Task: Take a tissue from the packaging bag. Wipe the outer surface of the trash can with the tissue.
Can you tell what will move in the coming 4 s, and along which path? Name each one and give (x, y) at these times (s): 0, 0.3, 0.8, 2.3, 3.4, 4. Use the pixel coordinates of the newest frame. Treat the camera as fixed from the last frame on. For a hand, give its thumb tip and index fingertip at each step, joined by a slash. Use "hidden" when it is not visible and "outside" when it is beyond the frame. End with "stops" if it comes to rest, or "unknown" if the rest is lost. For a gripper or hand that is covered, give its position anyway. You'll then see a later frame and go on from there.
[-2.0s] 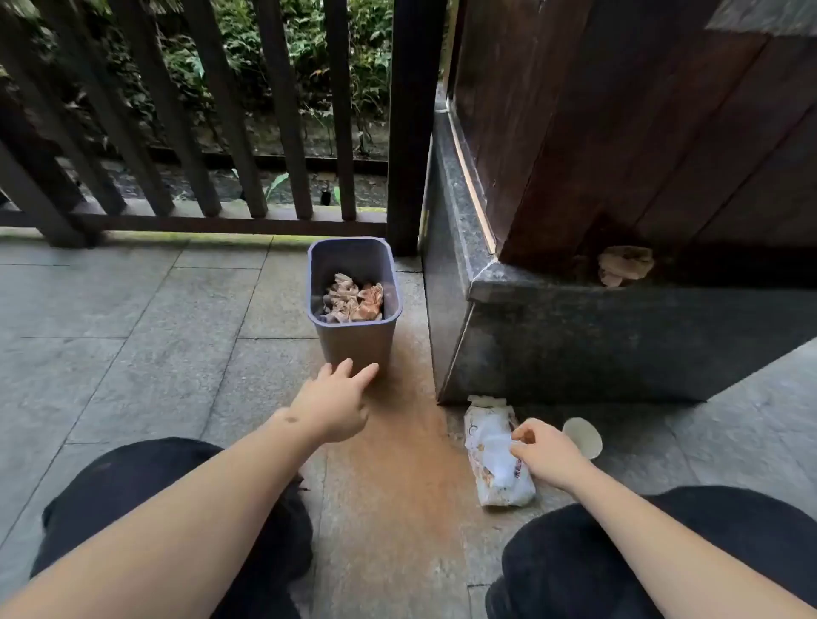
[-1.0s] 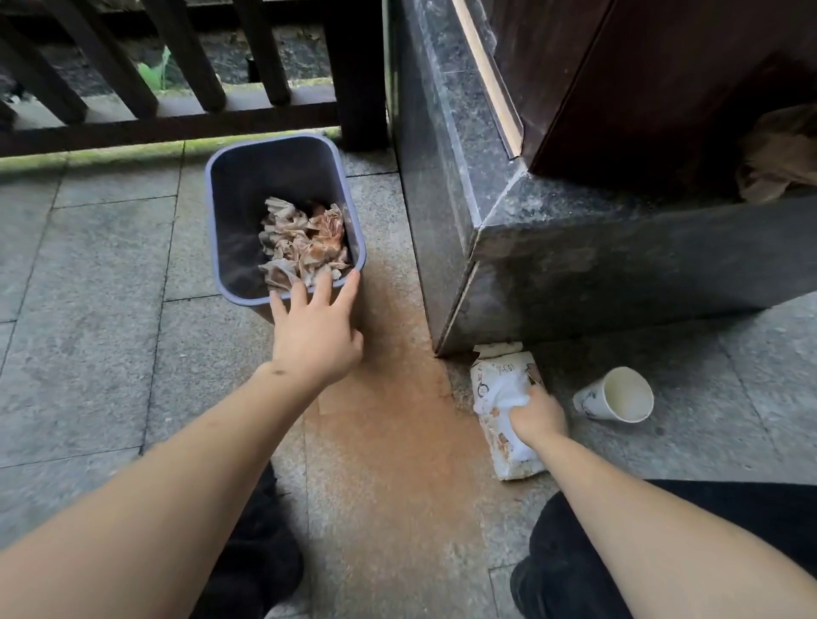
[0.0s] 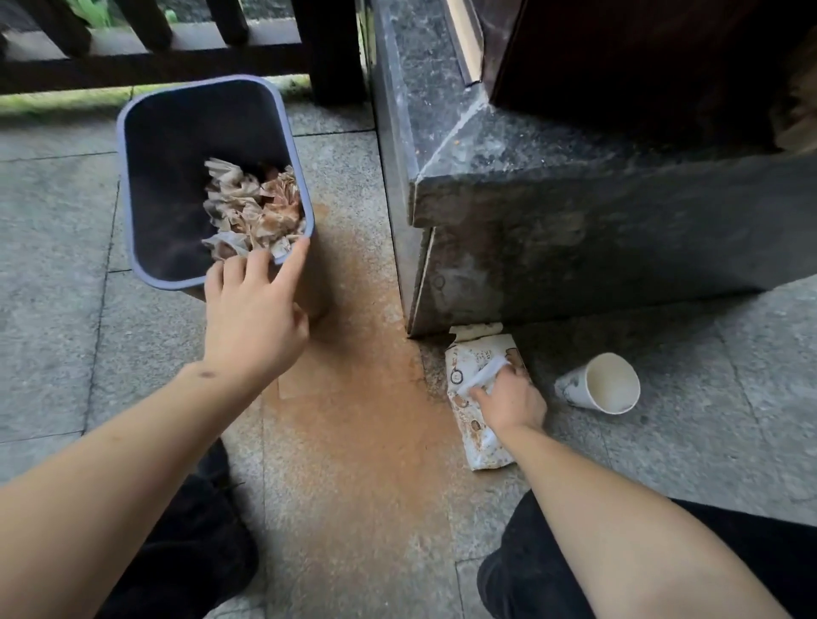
gray-blue plastic trash can: (220, 198) (223, 201) (222, 201) (238, 238) (295, 455) (297, 463)
white tissue: (483, 379) (491, 368) (525, 416) (539, 350) (360, 429) (333, 408)
left hand: (287, 311)/(291, 239) (296, 317)/(296, 245) (296, 321)/(294, 249) (316, 269)/(338, 225) (301, 420)/(297, 335) (263, 426)/(261, 354)
right hand: (471, 386)/(501, 378) (463, 365)/(479, 393) (539, 352)/(548, 377) (565, 275)/(546, 266) (354, 374)/(315, 382) (318, 411)/(306, 368)

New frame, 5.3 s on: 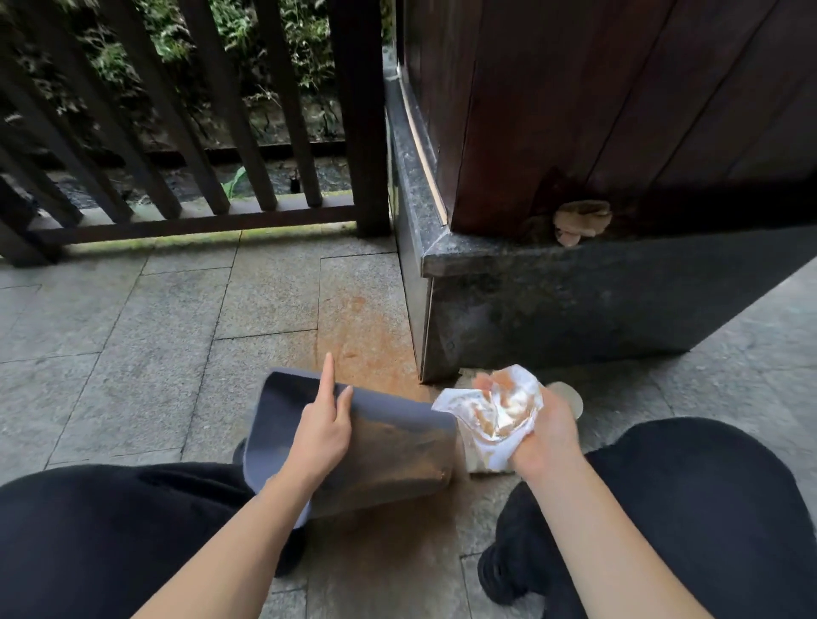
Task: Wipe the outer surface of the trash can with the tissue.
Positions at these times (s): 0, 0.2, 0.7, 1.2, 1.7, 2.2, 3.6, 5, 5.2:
gray-blue plastic trash can: (351, 447) (354, 484) (346, 501) (336, 477) (337, 456) (340, 445) (347, 444) (352, 454) (351, 484)
white tissue: (493, 412) (493, 452) (489, 467) (459, 444) (383, 419) (323, 378) (343, 393) (391, 411) (340, 413)
left hand: (348, 388)/(326, 351) (352, 409)/(327, 370) (314, 423)/(278, 408) (350, 427)/(300, 392) (333, 416)/(319, 384) (324, 405)/(321, 376) (329, 414)/(319, 380) (313, 427)/(304, 389) (322, 452)/(317, 413)
right hand: (523, 385)/(505, 382) (537, 414)/(501, 413) (503, 439)/(484, 439) (473, 420)/(456, 418) (395, 394)/(384, 381) (332, 391)/(322, 367) (361, 402)/(328, 381) (399, 418)/(390, 395) (346, 424)/(338, 398)

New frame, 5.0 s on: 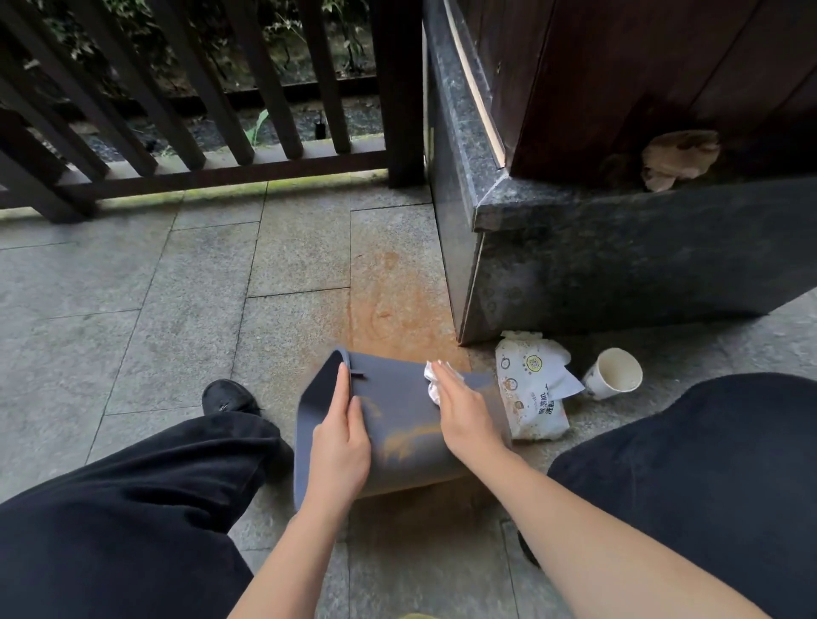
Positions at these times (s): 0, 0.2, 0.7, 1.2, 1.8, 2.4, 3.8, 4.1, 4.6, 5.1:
gray-blue plastic trash can: (396, 428) (396, 459) (398, 461) (398, 460) (392, 461) (401, 463) (397, 447) (397, 448) (399, 438) (392, 446)
white tissue: (434, 380) (381, 383) (445, 399) (464, 397) (449, 398) (389, 403) (413, 403) (460, 410) (435, 381) (391, 398)
left hand: (354, 399)/(344, 358) (364, 425)/(359, 384) (332, 417)/(323, 384) (338, 420)/(330, 383) (334, 420)/(324, 387) (343, 420)/(333, 385) (380, 385)/(373, 351) (376, 385)/(368, 351) (392, 398)/(377, 357) (371, 390)/(355, 355)
right hand: (443, 388)/(433, 363) (388, 396)/(379, 366) (456, 410)/(449, 394) (476, 418)/(466, 395) (469, 421)/(439, 378) (413, 427)/(389, 384) (424, 448)/(393, 399) (473, 441)/(456, 391) (449, 424)/(433, 371) (391, 439)/(378, 390)

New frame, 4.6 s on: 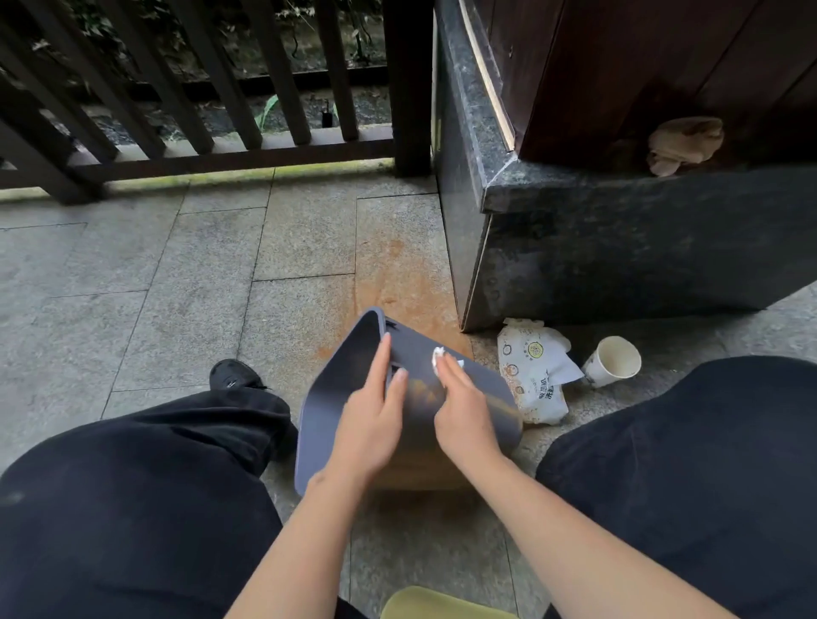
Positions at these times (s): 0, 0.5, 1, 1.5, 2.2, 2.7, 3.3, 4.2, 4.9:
gray-blue plastic trash can: (406, 408) (399, 416) (402, 422) (407, 445) (397, 468) (405, 449) (406, 452) (411, 448) (397, 459)
white tissue: (440, 359) (399, 371) (440, 367) (394, 378) (396, 380) (467, 384) (373, 388) (401, 385) (492, 416)
left hand: (400, 370)/(386, 332) (380, 361)/(365, 329) (342, 369)/(330, 345) (366, 387)/(357, 354) (376, 377)/(371, 348) (374, 389)/(382, 365) (364, 385)/(364, 360) (392, 376)/(388, 347) (397, 399)/(367, 356)
right hand: (453, 401)/(439, 349) (398, 410)/(386, 363) (464, 400)/(440, 351) (383, 403)/(365, 366) (394, 412)/(381, 375) (491, 401)/(462, 376) (387, 408)/(360, 379) (407, 389)/(385, 364) (503, 416)/(483, 386)

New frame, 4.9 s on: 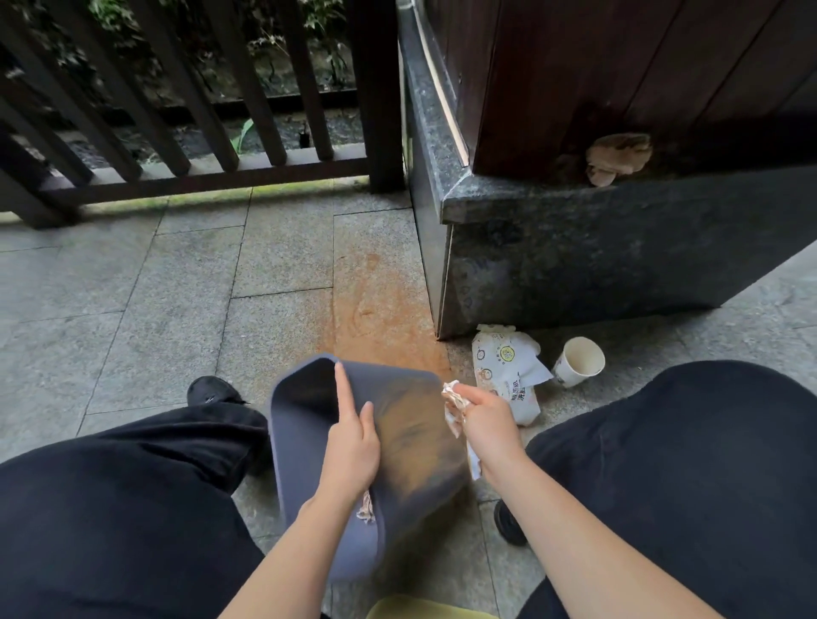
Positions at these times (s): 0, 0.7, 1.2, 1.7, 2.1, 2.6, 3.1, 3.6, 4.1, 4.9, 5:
gray-blue plastic trash can: (368, 459) (361, 465) (362, 441) (365, 433) (374, 433) (370, 448) (370, 440) (375, 440) (371, 442) (376, 420) (379, 419)
white tissue: (458, 415) (398, 401) (347, 365) (418, 390) (447, 399) (326, 379) (464, 412) (442, 368) (364, 410) (454, 395) (465, 400)
left hand: (367, 403)/(336, 361) (353, 407)/(328, 372) (349, 393)/(342, 358) (345, 401)/(330, 364) (357, 399)/(341, 359) (330, 407)/(319, 377) (320, 409)/(314, 376) (339, 417)/(332, 383) (359, 437)/(360, 396) (365, 440)/(356, 396) (370, 437)/(363, 394)
right hand: (469, 413)/(450, 387) (401, 403)/(401, 369) (360, 400)/(348, 369) (428, 411)/(420, 381) (457, 417)/(445, 397) (343, 414)/(328, 386) (466, 438)/(461, 414) (447, 392)/(438, 361) (384, 449)/(362, 409) (463, 441)/(447, 395) (469, 439)/(457, 396)

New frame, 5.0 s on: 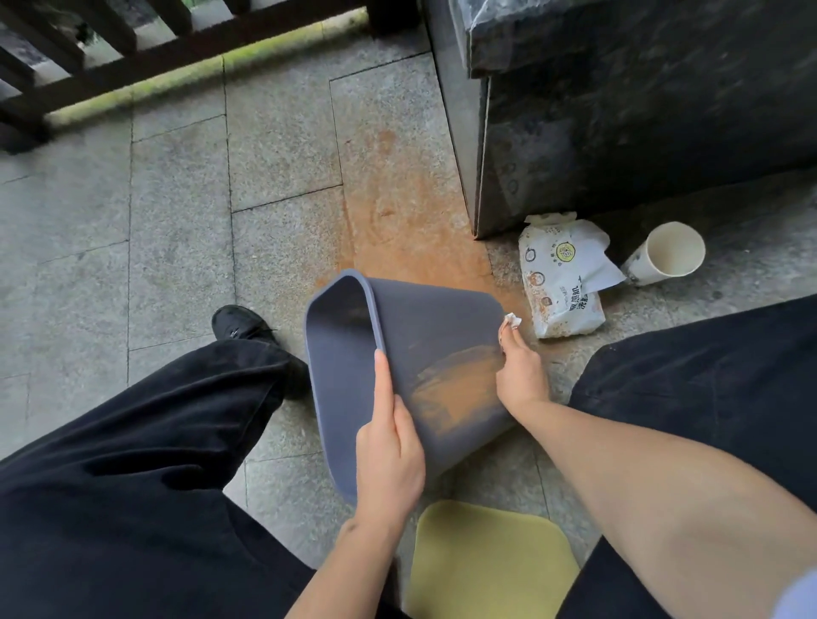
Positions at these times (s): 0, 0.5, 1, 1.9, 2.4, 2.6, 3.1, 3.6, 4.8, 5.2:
gray-blue plastic trash can: (405, 379) (406, 391) (405, 389) hidden hidden hidden (402, 379) (394, 385) (399, 359) (396, 338)
white tissue: (512, 322) (406, 324) (415, 355) (372, 329) (490, 310) (495, 307) (395, 351) (431, 354) (499, 322) (435, 293)
left hand: (395, 401)/(380, 350) (384, 389)/(370, 345) (390, 392)/(374, 350) unknown
right hand: (518, 367)/(502, 317) (439, 377)/(404, 321) (452, 420)/(420, 361) (401, 383)/(377, 334) (488, 350)/(492, 306) (491, 349)/(494, 307) (433, 402)/(396, 347) (447, 377)/(444, 372) (506, 327)/(500, 316) (453, 312)/(442, 278)

